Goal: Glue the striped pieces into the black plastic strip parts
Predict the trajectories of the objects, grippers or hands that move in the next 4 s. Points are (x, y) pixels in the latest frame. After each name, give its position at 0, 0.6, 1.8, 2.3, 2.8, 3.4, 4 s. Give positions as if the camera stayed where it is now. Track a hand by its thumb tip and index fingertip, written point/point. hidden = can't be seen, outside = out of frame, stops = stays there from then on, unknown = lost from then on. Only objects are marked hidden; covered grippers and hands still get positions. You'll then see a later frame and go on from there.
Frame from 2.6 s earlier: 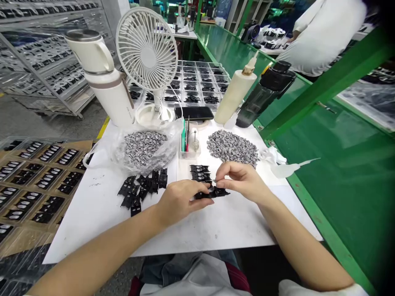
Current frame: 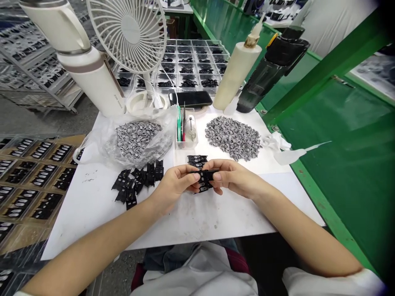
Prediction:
black plastic strip part: (207, 176) (208, 177) (214, 185) (215, 186) (209, 179) stops
left hand: (202, 173)/(200, 173) (204, 175)/(200, 175) (207, 181)/(205, 180) (207, 182)/(206, 180) (204, 176)/(204, 175) (204, 175)/(204, 176) (204, 176)/(205, 179)
right hand: (212, 176)/(204, 171) (215, 177)/(203, 173) (210, 175)/(209, 179) (210, 175)/(210, 179) (217, 183)/(208, 176) stops

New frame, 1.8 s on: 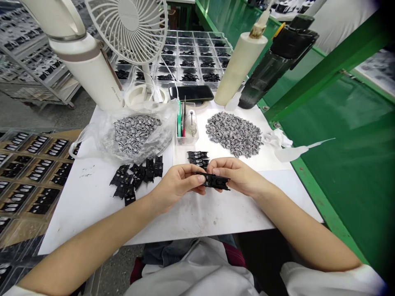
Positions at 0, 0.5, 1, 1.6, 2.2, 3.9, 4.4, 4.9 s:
small translucent glue bottle: (292, 153) (292, 153) (292, 153) (292, 153) (292, 153) (292, 153) (314, 160) (264, 177)
black plastic strip part: (215, 181) (216, 183) (210, 175) (212, 175) (210, 177) (205, 176) stops
left hand: (208, 177)/(206, 176) (208, 178)/(207, 176) (205, 172)/(205, 171) (205, 171)/(205, 172) (205, 172)/(205, 175) (201, 173)/(195, 177) stops
right hand: (211, 171)/(210, 175) (211, 171)/(211, 175) (218, 179)/(209, 172) (217, 178)/(210, 172) (216, 180)/(209, 172) (294, 156)/(298, 146) (284, 154)/(288, 145) (246, 174)/(228, 173)

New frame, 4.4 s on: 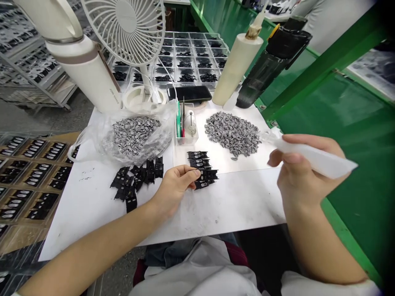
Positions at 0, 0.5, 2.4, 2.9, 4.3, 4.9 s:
small translucent glue bottle: (312, 157) (265, 174) (283, 175) (295, 150) (291, 148) (291, 148)
thin metal pick tool: (191, 118) (191, 118) (191, 118) (191, 118) (235, 151) (230, 154)
right hand: (283, 152)/(287, 143) (247, 173)/(229, 172) (301, 176)/(256, 161) (296, 152)/(289, 145) (246, 144)/(231, 147) (236, 148)/(226, 153)

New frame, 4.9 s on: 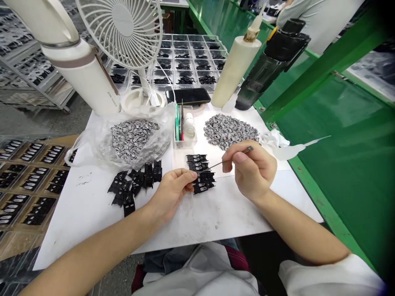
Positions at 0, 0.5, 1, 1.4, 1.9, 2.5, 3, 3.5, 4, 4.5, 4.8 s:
thin metal pick tool: (228, 160) (219, 120) (190, 125) stops
black plastic strip part: (203, 176) (202, 176) (202, 178) (218, 186) (213, 200) (205, 187) (208, 191) stops
black plastic strip part: (157, 170) (157, 170) (157, 170) (157, 170) (157, 170) hidden hidden (185, 169) (190, 158) (202, 182) (205, 184)
left hand: (198, 173)/(194, 179) (198, 172)/(194, 178) (199, 174)/(196, 179) (208, 184)/(203, 185) (195, 183)/(202, 166) (164, 165)/(163, 164) (164, 166)/(169, 163) (185, 173)/(197, 171) (186, 169)/(195, 156) (201, 171)/(202, 161) (209, 180)/(206, 166)
right hand: (234, 153)/(225, 158) (227, 110)/(215, 117) (206, 133)/(203, 138) (218, 179)/(221, 179) (220, 198)/(213, 193) (207, 182)/(207, 172) (207, 177)/(203, 172) (208, 181)/(205, 175) (205, 187)/(200, 175) (210, 184)/(205, 166) (213, 182)/(207, 167)

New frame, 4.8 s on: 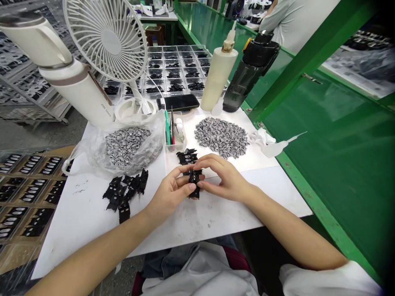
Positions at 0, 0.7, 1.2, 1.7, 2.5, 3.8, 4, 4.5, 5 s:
black plastic strip part: (194, 184) (193, 178) (196, 179) (194, 177) (197, 186) (209, 202) (209, 202) (194, 179) (200, 182)
small gray striped piece: hidden (223, 161) (199, 172) (196, 180) hidden hidden hidden hidden hidden
left hand: (195, 180)/(195, 167) (200, 190)/(191, 163) (200, 195)/(189, 163) (199, 194)/(188, 162) (202, 202)/(193, 170) (195, 211)/(196, 219) (195, 213)/(195, 215) (193, 182)/(188, 175) (193, 184)/(191, 176)
right hand: (200, 181)/(195, 167) (227, 163)/(223, 163) (204, 173)/(201, 172) (198, 181)/(198, 180) (199, 187)/(199, 178) (216, 209)/(209, 195) (214, 209)/(209, 196) (198, 181)/(197, 181) (204, 185)/(202, 185)

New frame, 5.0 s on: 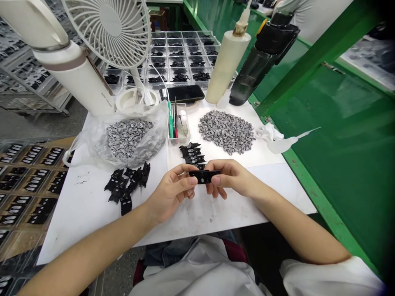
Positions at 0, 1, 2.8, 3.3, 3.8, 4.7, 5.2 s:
small translucent glue bottle: (283, 145) (283, 145) (264, 171) (243, 182) (242, 182) (244, 183) hidden
black plastic strip part: (204, 177) (204, 181) (196, 174) (198, 176) stops
left hand: (197, 179)/(195, 171) (200, 185)/(195, 178) (194, 177)/(188, 174) stops
right hand: (209, 180)/(207, 180) (206, 186)/(205, 183) (247, 172)/(233, 166) (222, 181)/(217, 183) stops

